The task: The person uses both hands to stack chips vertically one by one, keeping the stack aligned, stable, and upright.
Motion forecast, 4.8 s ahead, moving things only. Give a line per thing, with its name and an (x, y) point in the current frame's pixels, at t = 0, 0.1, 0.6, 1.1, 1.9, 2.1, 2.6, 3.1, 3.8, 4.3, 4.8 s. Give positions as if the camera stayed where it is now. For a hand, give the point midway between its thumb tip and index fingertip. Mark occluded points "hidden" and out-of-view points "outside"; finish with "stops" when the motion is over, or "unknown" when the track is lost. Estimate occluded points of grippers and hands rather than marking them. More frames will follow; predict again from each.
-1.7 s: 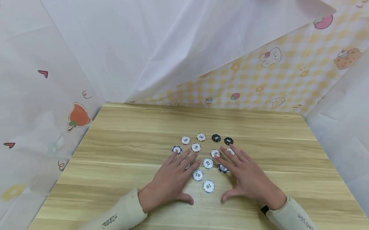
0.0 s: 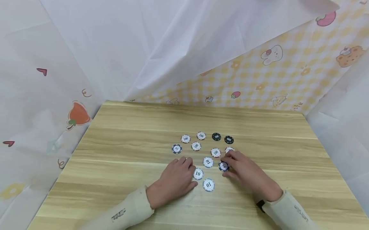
dark blue and white poker chip: (223, 166) (223, 166) (223, 166) (223, 166) (209, 171) (206, 172) (200, 173) stops
right hand: (220, 169) (220, 168) (221, 169) (222, 168) (209, 173) (204, 174) (198, 176) (197, 175) (205, 180) (206, 189) (207, 187)

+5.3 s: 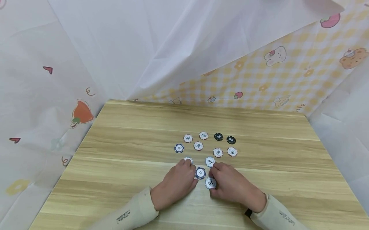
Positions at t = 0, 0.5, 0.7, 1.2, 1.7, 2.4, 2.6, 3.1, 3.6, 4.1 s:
white and light blue 10 poker chip: (210, 183) (211, 181) (211, 178) (208, 175) (203, 173) (201, 173) stops
right hand: (210, 186) (210, 183) (210, 181) (208, 178) (203, 176) (199, 175) (199, 175) (202, 174) (210, 166) (212, 165)

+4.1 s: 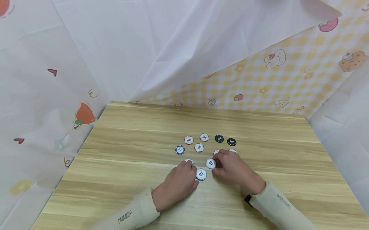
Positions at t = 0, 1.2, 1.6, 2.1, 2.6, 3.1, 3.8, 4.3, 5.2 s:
white and light blue 10 poker chip: (211, 164) (211, 163) (211, 164) (211, 165) (208, 168) (204, 171) (202, 173) stops
right hand: (212, 167) (211, 166) (211, 166) (211, 168) (207, 170) (203, 173) (201, 176) (200, 176) (209, 163)

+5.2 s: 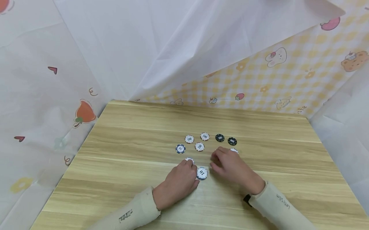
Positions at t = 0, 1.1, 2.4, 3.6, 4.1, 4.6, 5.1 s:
white and red 100 poker chip: hidden (219, 153) (218, 156) (211, 162) (206, 167) (204, 171) (203, 171)
right hand: (210, 162) (218, 156) (217, 159) (210, 166) (206, 170) (203, 174) (203, 174)

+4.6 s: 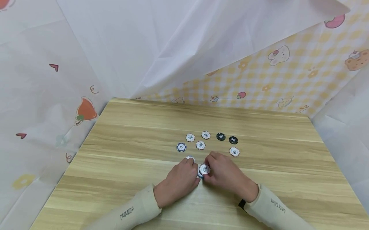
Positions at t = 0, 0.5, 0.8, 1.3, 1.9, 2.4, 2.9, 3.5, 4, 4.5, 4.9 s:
right hand: (204, 172) (203, 173) (203, 173) (203, 173) (210, 168) (223, 165) (234, 159) (234, 156) stops

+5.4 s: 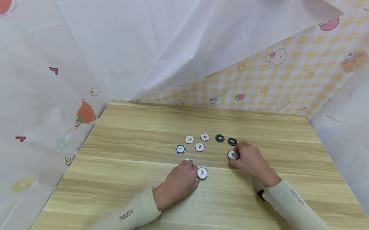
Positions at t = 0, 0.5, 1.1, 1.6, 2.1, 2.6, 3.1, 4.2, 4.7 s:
white and red 100 poker chip: (232, 155) (230, 157) (226, 159) (223, 161) (220, 163) (218, 164) (216, 165) (208, 169) (204, 171)
right hand: (232, 158) (229, 160) (226, 162) (222, 164) (219, 165) (217, 166) (214, 167) (207, 171) (203, 174)

